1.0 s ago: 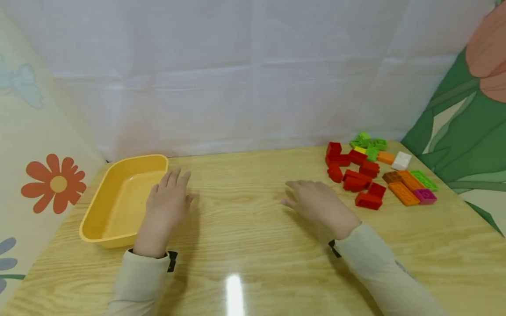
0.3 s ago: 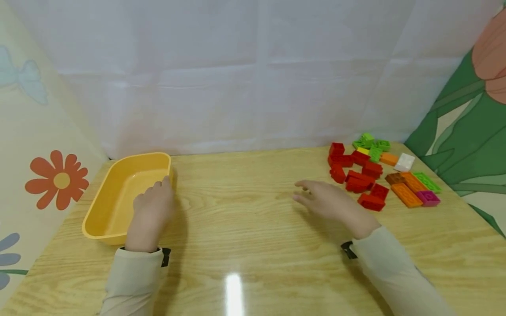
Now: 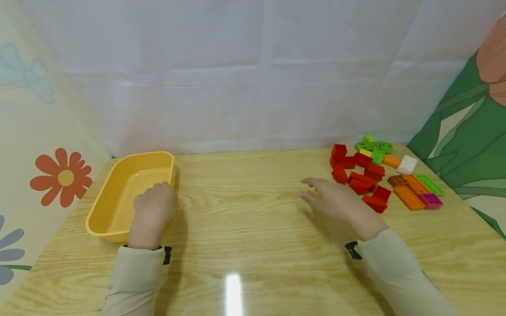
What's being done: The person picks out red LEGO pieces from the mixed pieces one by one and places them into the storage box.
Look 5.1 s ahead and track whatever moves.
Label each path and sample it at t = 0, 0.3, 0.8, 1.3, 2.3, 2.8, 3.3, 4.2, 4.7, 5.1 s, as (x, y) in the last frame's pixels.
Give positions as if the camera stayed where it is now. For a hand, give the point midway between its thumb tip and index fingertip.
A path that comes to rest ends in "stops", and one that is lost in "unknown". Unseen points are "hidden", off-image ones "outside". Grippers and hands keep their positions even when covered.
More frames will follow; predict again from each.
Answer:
yellow plastic storage box: (131, 196) (134, 195) (151, 192) (165, 192) (199, 189) (201, 191) (202, 191) (242, 185) (262, 182) (265, 181)
left hand: (179, 196) (180, 199) (201, 186) (213, 199) (245, 196) (188, 183) (180, 201) (219, 198) (243, 186) (240, 182)
right hand: (310, 187) (310, 188) (310, 189) (312, 190) (311, 192) (312, 192) (313, 191) (316, 188) (317, 187) (321, 180)

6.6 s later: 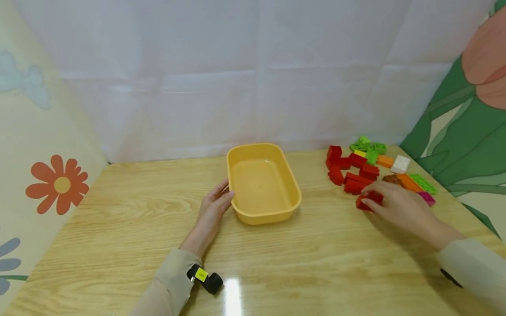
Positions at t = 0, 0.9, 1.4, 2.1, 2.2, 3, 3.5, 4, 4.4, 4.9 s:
long red LEGO brick: (368, 203) (368, 202) (358, 194) (321, 182) (311, 183) (282, 188) (280, 200) (279, 201) (278, 203) (274, 199)
right hand: (374, 198) (374, 202) (364, 194) (329, 180) (319, 180) (288, 186) (284, 197) stops

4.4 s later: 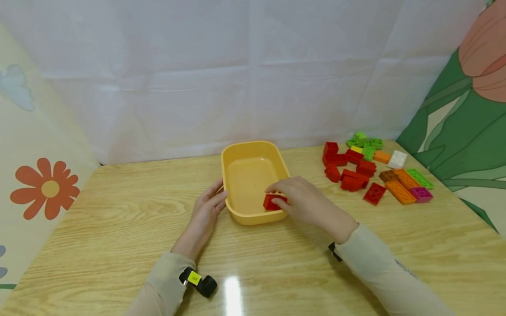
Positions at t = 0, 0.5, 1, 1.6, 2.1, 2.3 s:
right hand: (280, 198) (281, 196) (297, 179) (329, 163) (341, 167) (341, 168)

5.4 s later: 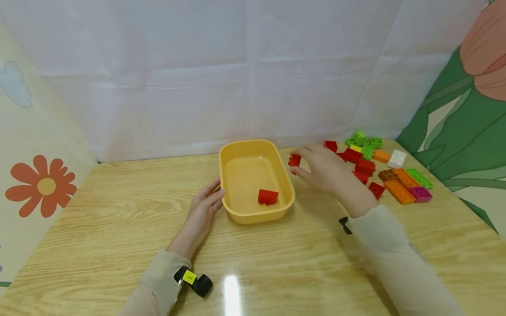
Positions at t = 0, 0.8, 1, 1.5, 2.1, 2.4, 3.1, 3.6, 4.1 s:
small red LEGO brick: hidden (277, 175) (278, 177) (279, 180) (272, 186) stops

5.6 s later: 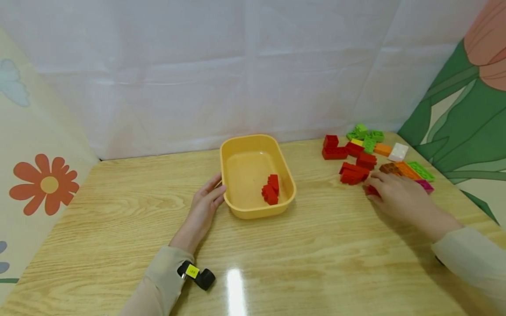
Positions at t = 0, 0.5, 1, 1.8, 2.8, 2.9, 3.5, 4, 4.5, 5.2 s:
flat red LEGO brick: (372, 190) (371, 190) (367, 190) (328, 185) (290, 169) (286, 170) (280, 178) (277, 186) (277, 187) (279, 190)
right hand: (378, 192) (376, 191) (370, 192) (333, 187) (293, 170) (290, 170) (283, 178) (280, 185) (281, 186) (289, 176)

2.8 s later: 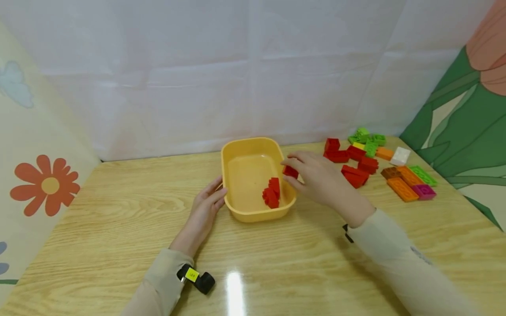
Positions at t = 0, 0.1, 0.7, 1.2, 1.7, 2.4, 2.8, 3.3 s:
flat red LEGO brick: (291, 172) (288, 173) (281, 181) (278, 189) (278, 190) stops
right hand: (294, 172) (291, 173) (284, 181) (281, 188) (282, 189) (291, 179) (308, 166) (333, 158)

